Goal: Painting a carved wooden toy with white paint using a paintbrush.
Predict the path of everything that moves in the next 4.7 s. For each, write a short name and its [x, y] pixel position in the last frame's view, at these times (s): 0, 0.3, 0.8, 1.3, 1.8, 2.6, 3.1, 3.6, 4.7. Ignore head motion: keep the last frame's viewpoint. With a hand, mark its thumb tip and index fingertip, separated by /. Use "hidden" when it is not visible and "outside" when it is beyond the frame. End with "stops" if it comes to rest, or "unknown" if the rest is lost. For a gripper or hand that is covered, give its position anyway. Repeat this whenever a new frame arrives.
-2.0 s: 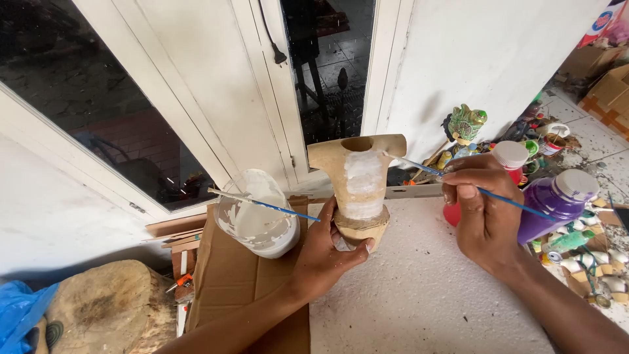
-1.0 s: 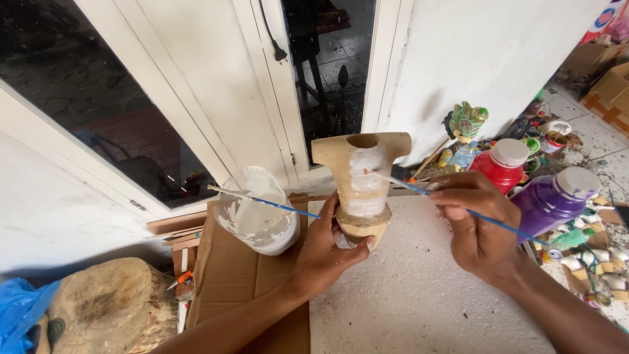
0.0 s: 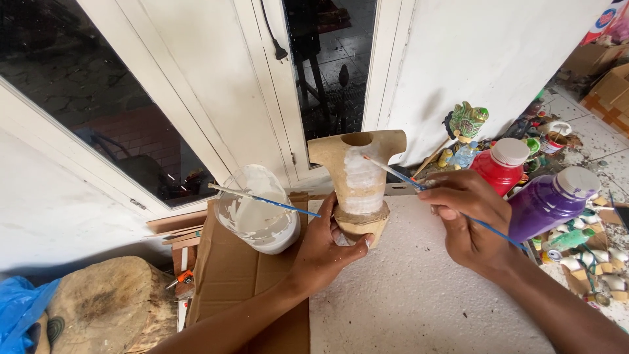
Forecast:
blue-handled paintbrush: [442, 202] [465, 190] [467, 193] [463, 187] [462, 188] [463, 193] [462, 189] stops
right hand: [447, 207]/[426, 194] [468, 186]/[444, 180] [470, 190]/[448, 185] [464, 182]/[442, 176] [462, 183]/[439, 179] [467, 195]/[445, 185] [468, 186]/[447, 181] [462, 182]/[441, 175] [466, 184]/[446, 179]

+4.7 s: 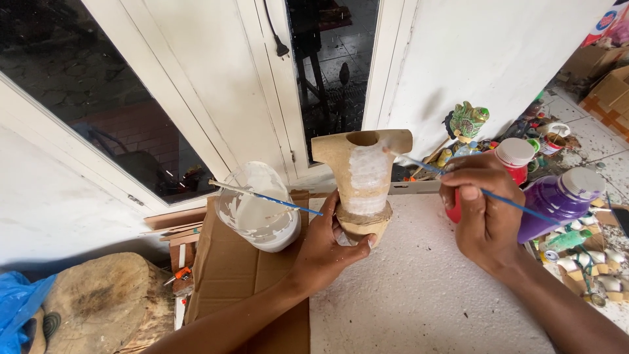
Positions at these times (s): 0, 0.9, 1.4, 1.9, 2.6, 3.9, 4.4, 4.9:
blue-handled paintbrush: [470, 186] [459, 196] [453, 198] [449, 202] [455, 210] [453, 216] [476, 209] [477, 200]
right hand: [472, 184]/[450, 179] [462, 195]/[440, 184] [450, 200]/[433, 190] [448, 204]/[430, 194] [453, 207]/[436, 200] [451, 213]/[431, 205] [474, 204]/[454, 197] [479, 199]/[454, 191]

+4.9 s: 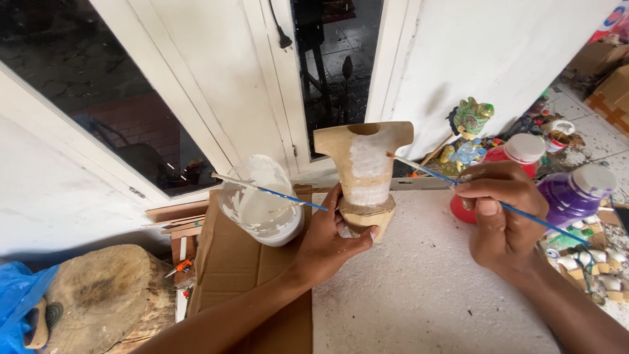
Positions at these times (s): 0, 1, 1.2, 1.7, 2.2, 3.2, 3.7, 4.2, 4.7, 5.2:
blue-handled paintbrush: [486, 198] [284, 171] [282, 173] [284, 163] [316, 130] [458, 187] [437, 218] [454, 218] [469, 221] [467, 223]
left hand: [377, 231]/[361, 182] [373, 228]/[367, 202] [373, 230]/[361, 192] [372, 231]/[362, 192] [374, 229]/[359, 183] stops
right hand: [489, 196]/[462, 188] [286, 173]/[283, 182] [278, 174]/[281, 181] [279, 162]/[282, 166] [317, 121]/[318, 129] [443, 186]/[466, 184] [426, 215]/[430, 212] [450, 215]/[443, 214] [459, 211]/[450, 212] [460, 219]/[446, 214]

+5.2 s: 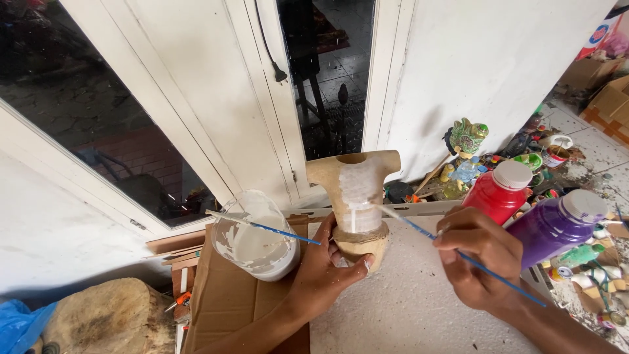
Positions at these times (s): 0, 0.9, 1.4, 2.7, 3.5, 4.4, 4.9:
blue-handled paintbrush: [459, 253] [458, 250] [461, 254] [448, 263] [450, 265] [457, 251] [424, 265]
right hand: [450, 249]/[438, 244] [444, 239]/[437, 240] [446, 244]/[436, 244] [432, 251]/[427, 256] [432, 254]/[425, 255] [445, 234]/[435, 239] [417, 269]/[407, 257]

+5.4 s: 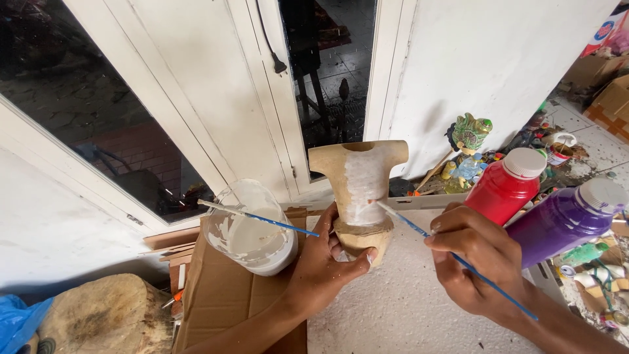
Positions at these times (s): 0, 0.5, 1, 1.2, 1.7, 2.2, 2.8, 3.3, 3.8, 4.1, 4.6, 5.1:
blue-handled paintbrush: [454, 256] [453, 264] [421, 270] [425, 265] [454, 255] [435, 250] [434, 177] [465, 194] [471, 187] [437, 217] [446, 220] [443, 224]
right hand: [441, 249]/[432, 246] [435, 245]/[428, 250] [408, 272]/[399, 261] [417, 267]/[406, 254] [437, 242]/[430, 241] [408, 243]/[408, 241] [396, 176]/[396, 176] [434, 183]/[428, 183] [440, 177]/[434, 182] [400, 211]/[404, 209] [405, 214]/[410, 210] [408, 215]/[402, 211]

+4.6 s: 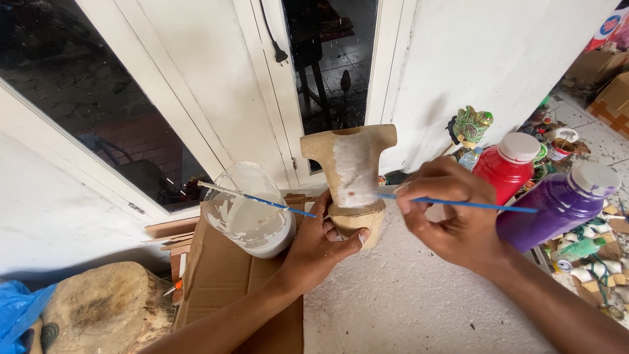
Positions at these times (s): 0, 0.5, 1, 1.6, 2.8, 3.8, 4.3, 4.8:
blue-handled paintbrush: [440, 202] [437, 206] [420, 217] [424, 200] [417, 210] [461, 164] [460, 186] [460, 183]
right hand: [400, 196]/[405, 192] [403, 199]/[398, 194] [389, 217]/[381, 204] [399, 194]/[389, 188] [385, 213]/[379, 200] [434, 152]/[425, 148] [427, 175]/[433, 175] [430, 167]/[422, 167]

